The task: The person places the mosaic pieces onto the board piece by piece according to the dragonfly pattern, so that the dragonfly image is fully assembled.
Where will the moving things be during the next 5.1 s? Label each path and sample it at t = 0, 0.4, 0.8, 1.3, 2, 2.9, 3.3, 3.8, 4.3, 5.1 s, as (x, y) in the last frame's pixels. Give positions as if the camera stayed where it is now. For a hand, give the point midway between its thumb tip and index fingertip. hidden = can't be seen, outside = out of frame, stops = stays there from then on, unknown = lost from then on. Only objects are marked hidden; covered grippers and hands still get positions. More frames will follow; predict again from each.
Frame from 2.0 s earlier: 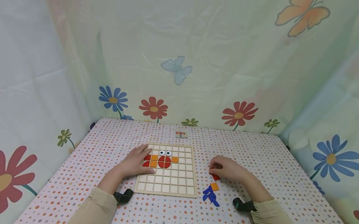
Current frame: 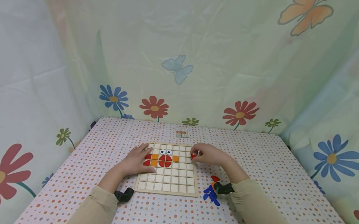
red quarter-circle piece: (193, 157) (185, 156) (182, 158) stops
orange square piece: (213, 185) (213, 185) (213, 185) (213, 185) (213, 185) (213, 185) (215, 186) (215, 186) (215, 178) (188, 161)
right hand: (199, 158) (190, 157) (188, 159) (188, 159) (210, 163) (223, 183) (223, 187) (223, 186) (222, 179) (196, 161)

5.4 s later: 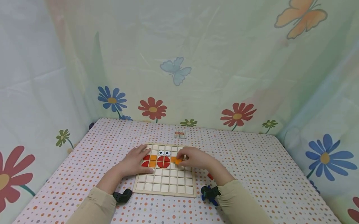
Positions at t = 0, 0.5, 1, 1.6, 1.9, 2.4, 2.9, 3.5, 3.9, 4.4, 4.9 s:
red quarter-circle piece: (210, 176) (210, 176) (210, 176) (210, 176) (210, 176) (210, 176) (210, 174) (202, 163) (189, 162) (181, 164) (180, 165)
right hand: (185, 163) (181, 165) (181, 165) (190, 161) (206, 164) (216, 175) (215, 174) (208, 165) (195, 163) (187, 165) (185, 166)

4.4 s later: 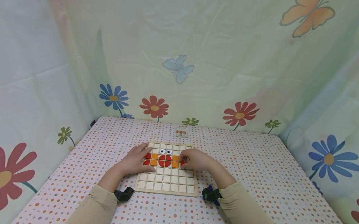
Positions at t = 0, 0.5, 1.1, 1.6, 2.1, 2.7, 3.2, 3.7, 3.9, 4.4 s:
blue semicircle piece: (210, 187) (210, 187) (210, 187) (210, 187) (210, 188) (210, 184) (206, 179) (187, 167) (177, 166) (162, 169)
right hand: (188, 164) (187, 165) (201, 165) (216, 181) (217, 188) (218, 185) (213, 179) (194, 168) (184, 168) (170, 170)

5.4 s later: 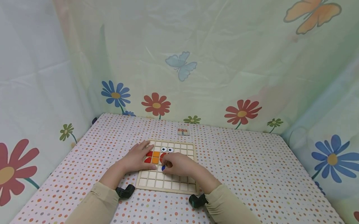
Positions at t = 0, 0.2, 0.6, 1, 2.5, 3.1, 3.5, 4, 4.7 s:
blue semicircle piece: (208, 189) (208, 189) (208, 189) (208, 189) (208, 180) (208, 179) (205, 174) (186, 163) (169, 166)
right hand: (171, 169) (174, 168) (193, 166) (213, 177) (214, 178) (214, 179) (211, 175) (193, 164) (175, 168)

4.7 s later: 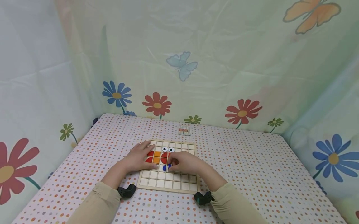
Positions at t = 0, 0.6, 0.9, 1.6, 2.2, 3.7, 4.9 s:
blue semicircle piece: (208, 194) (208, 194) (208, 194) (208, 194) (208, 194) (204, 184) (164, 173)
right hand: (176, 168) (177, 168) (177, 168) (204, 169) (215, 192) (212, 184) (171, 175)

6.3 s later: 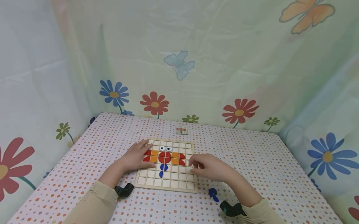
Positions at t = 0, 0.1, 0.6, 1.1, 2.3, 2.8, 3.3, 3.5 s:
blue semicircle piece: (211, 193) (211, 193) (211, 193) (210, 192) (209, 187) (205, 180) (189, 169) (182, 166)
right hand: (197, 170) (203, 172) (217, 189) (217, 191) (214, 187) (212, 181) (196, 171) (189, 169)

